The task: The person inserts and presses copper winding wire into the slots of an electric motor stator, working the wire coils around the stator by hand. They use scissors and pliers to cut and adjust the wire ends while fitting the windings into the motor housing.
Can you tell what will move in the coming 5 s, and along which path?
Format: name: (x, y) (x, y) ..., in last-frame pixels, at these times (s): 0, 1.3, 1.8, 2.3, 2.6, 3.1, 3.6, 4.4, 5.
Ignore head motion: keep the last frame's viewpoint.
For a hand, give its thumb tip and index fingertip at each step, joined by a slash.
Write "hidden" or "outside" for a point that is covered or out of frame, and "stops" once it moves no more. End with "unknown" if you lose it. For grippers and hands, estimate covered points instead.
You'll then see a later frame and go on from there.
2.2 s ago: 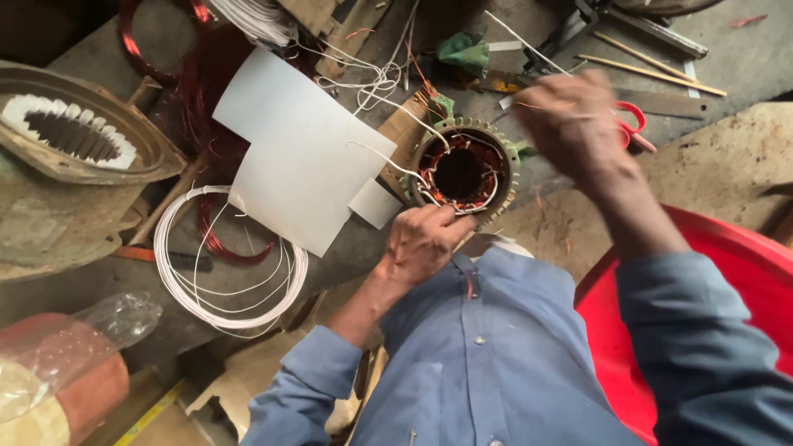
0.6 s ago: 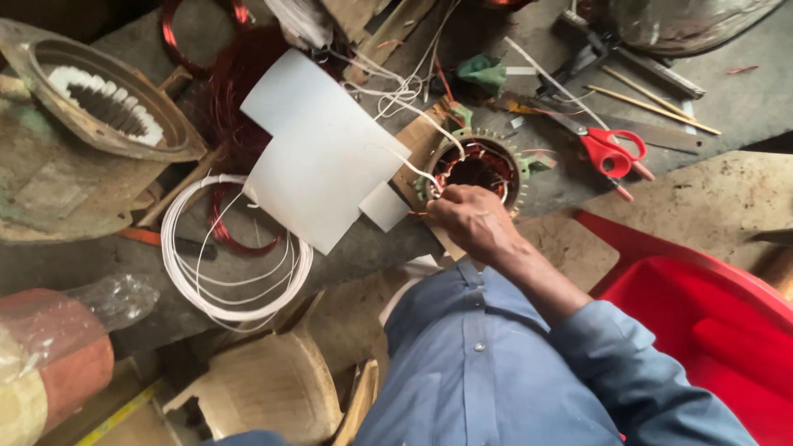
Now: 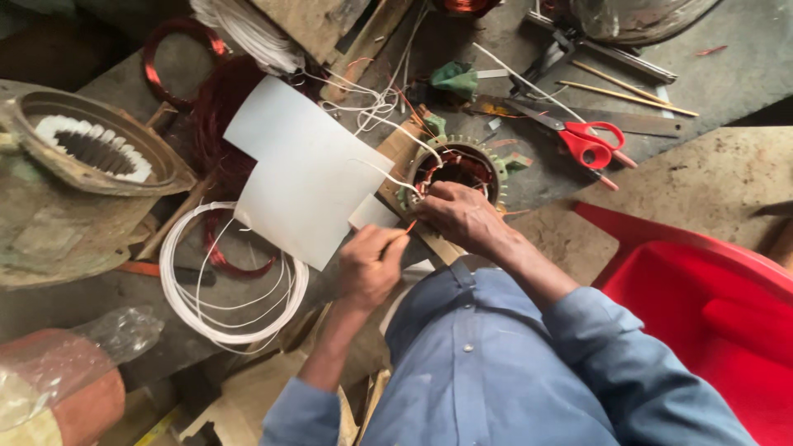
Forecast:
red-handled scissors: (571, 134) (641, 286) (444, 254) (554, 267) (630, 161) (625, 125) stops
thin copper wire piece: (410, 227) (399, 238) (355, 252) (351, 300) (348, 333) hidden hidden (380, 300) (423, 307)
left hand: (398, 240)/(396, 238) (388, 253)/(392, 243) (387, 247)/(392, 237) (369, 285)/(374, 282) (317, 388)/(324, 391) (387, 353)/(396, 350) (387, 321)/(392, 320) (356, 294)/(358, 289) (413, 331)/(413, 325)
right hand: (424, 225)/(420, 214) (637, 326)/(621, 288) (452, 276)/(442, 262) (557, 299)/(539, 265) (613, 183)/(638, 153) (425, 341)/(393, 279) (396, 357)/(372, 279) (405, 322)/(399, 315) (439, 302)/(435, 293)

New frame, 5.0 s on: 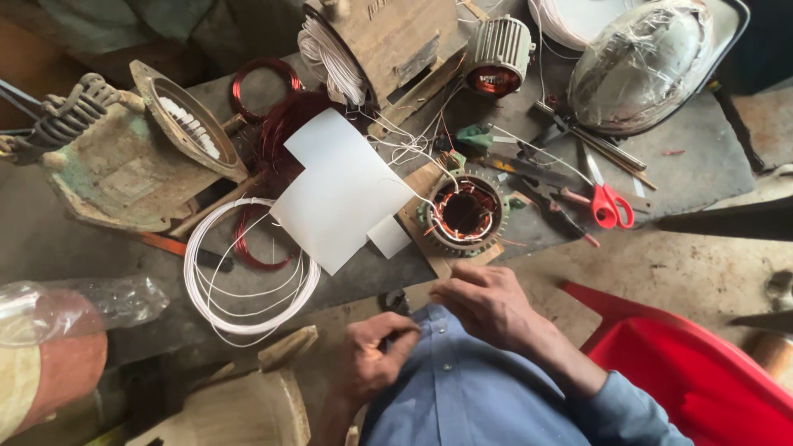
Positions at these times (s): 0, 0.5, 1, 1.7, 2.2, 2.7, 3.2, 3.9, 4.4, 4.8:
thin copper wire piece: (421, 310) (466, 275) (473, 260) (473, 277) (485, 266) (498, 257) (506, 253) (507, 253) (509, 252) (469, 280)
left hand: (408, 335)/(408, 331) (441, 307)/(434, 275) (448, 308)/(433, 272) (457, 288)/(452, 291) (450, 298)/(450, 302) (459, 312)/(464, 300) (476, 322)/(481, 317) (473, 304)/(475, 301) (463, 312)/(465, 304) (461, 306)/(468, 296)
right hand: (438, 302)/(436, 292) (487, 274)/(484, 268) (498, 263)/(496, 255) (488, 280)/(487, 271) (513, 261)/(513, 252) (523, 244)/(526, 237) (524, 244)/(529, 237) (528, 253)/(532, 245) (524, 254)/(530, 249) (481, 307)/(474, 297)

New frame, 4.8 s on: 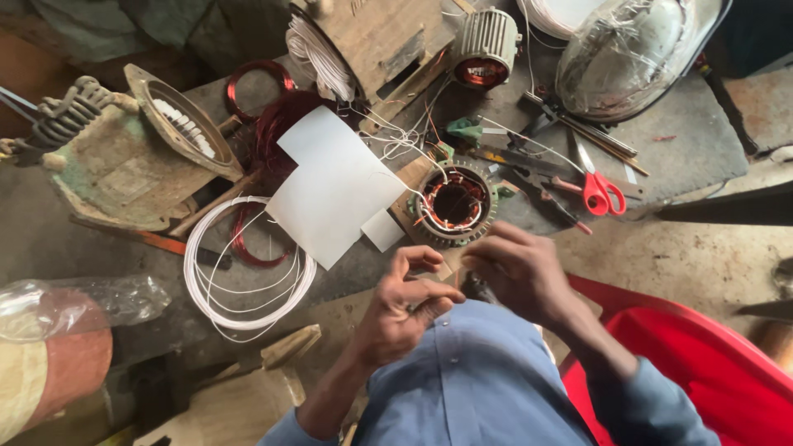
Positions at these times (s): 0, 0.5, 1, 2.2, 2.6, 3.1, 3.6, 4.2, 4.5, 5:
thin copper wire piece: (456, 270) (435, 283) (442, 263) (437, 271) (441, 269) (453, 269) (446, 276) (443, 293) (452, 271) hidden
left hand: (449, 296)/(455, 286) (430, 277)/(436, 276) (430, 271)/(437, 269) (441, 288)/(447, 277) (451, 285)/(456, 272) (450, 283)/(457, 270) (452, 292)/(456, 290) (444, 303)/(442, 298) (436, 296)/(434, 290) (362, 274)/(363, 273)
right hand: (469, 297)/(462, 287) (459, 296)/(446, 288) (456, 289)/(449, 284) (446, 273)/(448, 270) (452, 271)/(445, 268) (466, 270)/(452, 256) (456, 281)/(449, 266) (451, 295)/(448, 291) (450, 292)/(455, 285) (569, 176)/(587, 162)

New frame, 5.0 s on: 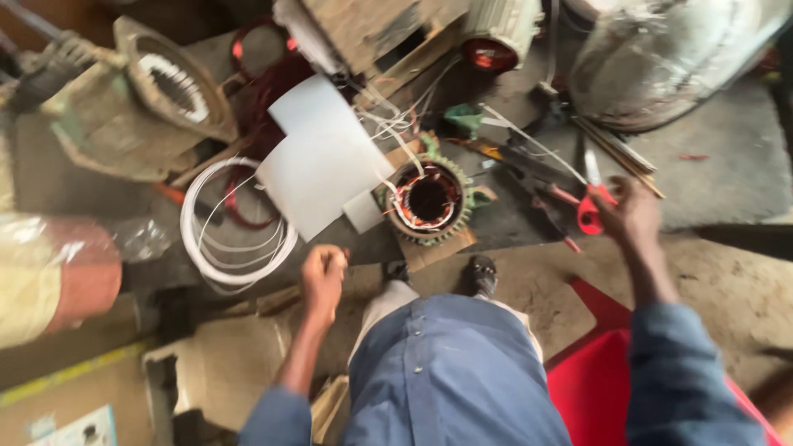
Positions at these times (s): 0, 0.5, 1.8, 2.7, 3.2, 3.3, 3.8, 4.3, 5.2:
red-handled scissors: (595, 190) (616, 212) (465, 168) (520, 369) (517, 358) (511, 356) (459, 269) (456, 255) (428, 303)
left hand: (342, 251)/(344, 250) (401, 231)/(397, 216) (418, 233)/(416, 226) (421, 223)/(421, 213) (417, 261)/(423, 257) (423, 254)/(429, 246) (432, 244)/(436, 237) (435, 243)/(441, 244) (439, 241)/(449, 243)
right hand: (580, 182)/(607, 169) (605, 201)/(619, 209) (464, 174)/(478, 169) (529, 369)/(534, 362) (529, 349)/(533, 342) (521, 343)/(525, 335) (450, 266)/(462, 253) (438, 243)/(455, 257) (441, 267)/(450, 244)

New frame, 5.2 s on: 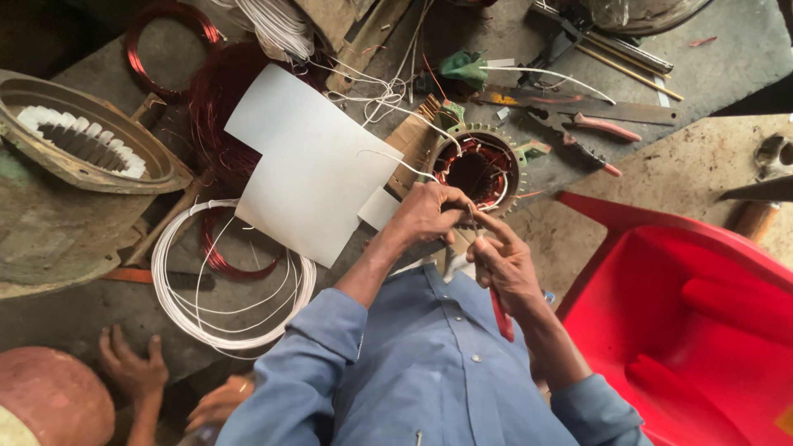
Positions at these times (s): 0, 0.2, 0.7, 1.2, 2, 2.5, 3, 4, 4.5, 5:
red-handled scissors: (493, 285) (500, 296) (496, 301) (511, 249) (570, 207) (563, 181) (496, 280) (594, 198) (555, 236) (515, 242)
left hand: (464, 212)/(473, 211) (467, 216)/(475, 214) (471, 218)/(479, 214) (465, 216)/(474, 212) (474, 223)/(482, 219) (476, 219)/(489, 212) (481, 218)/(485, 216) (482, 224)/(488, 222) (482, 217)/(489, 217) (485, 223)/(489, 217)
right hand: (478, 239)/(474, 211) (497, 252)/(497, 223) (497, 253)/(497, 227) (468, 230)/(480, 217) (499, 245)/(516, 219) (495, 227)/(503, 217) (486, 227)/(488, 249) (507, 244)/(528, 220) (510, 235)/(514, 221) (497, 211)/(506, 216)

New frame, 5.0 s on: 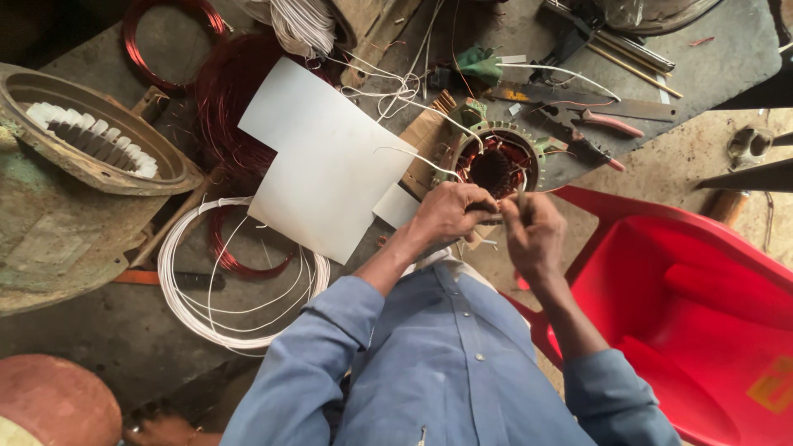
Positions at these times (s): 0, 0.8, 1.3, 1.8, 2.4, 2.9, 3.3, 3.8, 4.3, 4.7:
red-handled scissors: (522, 235) (528, 249) (527, 248) (543, 234) (556, 249) (514, 290) (504, 294) (509, 281) (534, 239) (562, 191)
left hand: (493, 217)/(496, 212) (488, 209)/(494, 207) (488, 212)/(494, 209) (492, 215)/(492, 211) (484, 212)/(492, 208) stops
right hand: (503, 206)/(512, 211) (487, 223)/(506, 231) (494, 212)/(506, 223) (494, 218)/(509, 216) (513, 244)/(511, 203) (507, 261)/(513, 230) (506, 248)/(507, 224) (499, 237)/(511, 216) (489, 224)/(507, 216) (505, 225)/(508, 211)

